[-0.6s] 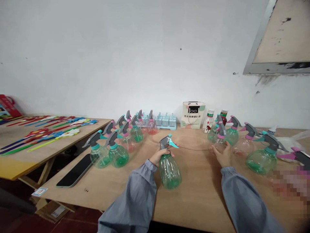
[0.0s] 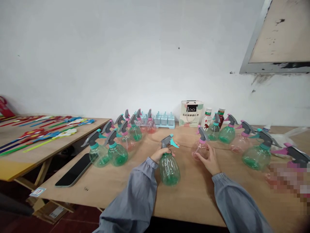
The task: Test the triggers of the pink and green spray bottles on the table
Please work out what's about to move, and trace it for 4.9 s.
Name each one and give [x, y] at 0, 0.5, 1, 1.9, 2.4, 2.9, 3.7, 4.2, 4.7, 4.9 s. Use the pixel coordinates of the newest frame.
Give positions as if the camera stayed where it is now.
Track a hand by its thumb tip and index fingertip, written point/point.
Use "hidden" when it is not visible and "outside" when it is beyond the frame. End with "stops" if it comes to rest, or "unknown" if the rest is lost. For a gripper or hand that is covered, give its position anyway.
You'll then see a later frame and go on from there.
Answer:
green spray bottle with teal trigger: [169, 165] [171, 165] [170, 164] [158, 151] [146, 134] [148, 132] stops
pink spray bottle: [201, 148] [202, 148] [201, 148] [202, 148] [201, 148] [201, 149] [179, 156] [171, 158] [171, 161] [171, 163]
left hand: [171, 152]/[176, 145] [171, 152]/[175, 145] [171, 150]/[173, 144] [161, 140]/[159, 134] [148, 124]/[146, 123] [152, 122]/[147, 120] [187, 152]/[177, 137] [176, 149]/[174, 141] [178, 150]/[177, 143] [174, 150]/[177, 142]
right hand: [197, 153]/[205, 143] [197, 153]/[205, 144] [197, 153]/[204, 144] [197, 153]/[204, 144] [197, 153]/[204, 144] [197, 153]/[204, 144] [180, 165]/[181, 151] [213, 129]/[221, 126] [210, 128]/[220, 127] [205, 133]/[214, 131]

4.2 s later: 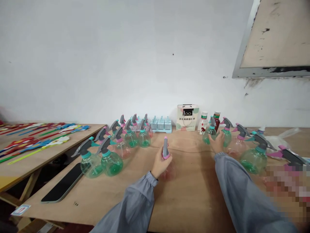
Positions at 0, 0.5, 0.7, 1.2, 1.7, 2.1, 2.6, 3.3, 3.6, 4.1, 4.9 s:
pink spray bottle: [167, 164] [167, 167] [166, 170] [168, 171] [167, 173] [168, 175] [166, 170] [159, 161] [137, 152] [137, 146] [136, 148]
green spray bottle with teal trigger: [209, 134] [210, 133] [205, 137] [196, 152] [196, 151] [196, 152] [196, 153] [195, 152] [195, 152] [196, 152] [169, 164]
left hand: [172, 154]/[170, 146] [174, 156]/[173, 148] [170, 156]/[173, 148] [170, 158]/[170, 155] [171, 159]/[170, 154] [172, 160]/[171, 156] [169, 153]/[167, 150] [162, 148]/[161, 146] [141, 140]/[139, 141] [142, 136]/[135, 134] [175, 151]/[169, 142]
right hand: [209, 132]/[217, 129] [206, 131]/[216, 130] [202, 136]/[211, 134] [194, 155]/[200, 147] [194, 155]/[200, 146] [194, 155]/[200, 146] [194, 155]/[199, 146] [194, 155]/[200, 146] [194, 155]/[199, 146] [194, 155]/[199, 146] [210, 162]/[215, 153]

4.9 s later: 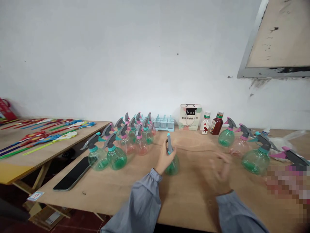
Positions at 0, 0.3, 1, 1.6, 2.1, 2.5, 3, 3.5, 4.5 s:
green spray bottle with teal trigger: [171, 161] [169, 160] [166, 161] [170, 166] [171, 165] [171, 167] [172, 166] [171, 168] [130, 158]
pink spray bottle: [285, 179] [245, 166] [203, 151] [202, 153] stops
left hand: [177, 148]/[171, 139] [177, 151]/[176, 142] [174, 154]/[175, 144] [172, 152]/[173, 149] [171, 151]/[173, 147] [171, 151]/[173, 145] [170, 150]/[172, 145] [169, 149]/[171, 146] [133, 144]/[130, 145]

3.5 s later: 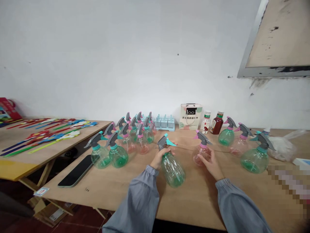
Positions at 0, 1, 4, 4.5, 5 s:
green spray bottle with teal trigger: [172, 166] [132, 157] stops
pink spray bottle: [202, 152] [202, 153] hidden hidden [175, 165]
green spray bottle with teal trigger: [255, 158] [255, 158] [203, 155] stops
left hand: [170, 148]/[172, 145] [135, 143]/[132, 144] unknown

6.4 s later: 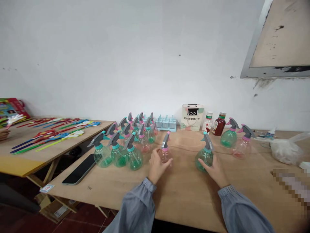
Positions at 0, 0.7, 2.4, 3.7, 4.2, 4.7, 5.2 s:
pink spray bottle: [165, 154] [163, 128] [162, 126] stops
green spray bottle with teal trigger: [204, 157] [202, 159] [170, 165] [174, 168] [173, 166] [171, 165] [165, 159]
pink spray bottle: [242, 146] [242, 146] [226, 148] [204, 155] stops
left hand: [169, 157]/[159, 148] [169, 129]/[162, 126] [172, 149]/[175, 145] [175, 153]/[175, 151] [171, 151]/[172, 149] [174, 151]/[172, 149] [171, 152]/[162, 141]
right hand: [200, 158]/[207, 151] [198, 160]/[203, 156] [216, 149]/[231, 144] [198, 160]/[210, 148] stops

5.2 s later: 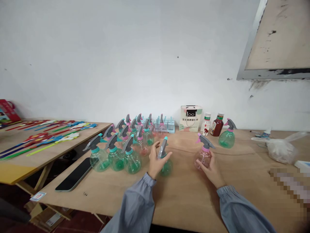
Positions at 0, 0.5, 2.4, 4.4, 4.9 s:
green spray bottle with teal trigger: [165, 161] [161, 143] [161, 136] stops
pink spray bottle: [204, 157] [203, 157] [170, 168] [173, 167] [160, 157]
green spray bottle with pink trigger: [227, 137] [227, 137] [212, 148] [203, 159] [203, 158]
left hand: [171, 153]/[162, 142] [167, 147]/[158, 141] [172, 150]/[175, 142] [173, 153]/[173, 151] [165, 147]/[164, 143]
right hand: [198, 161]/[208, 149] [197, 161]/[207, 149] [208, 153]/[214, 148] [202, 165]/[204, 156] [201, 165]/[205, 155]

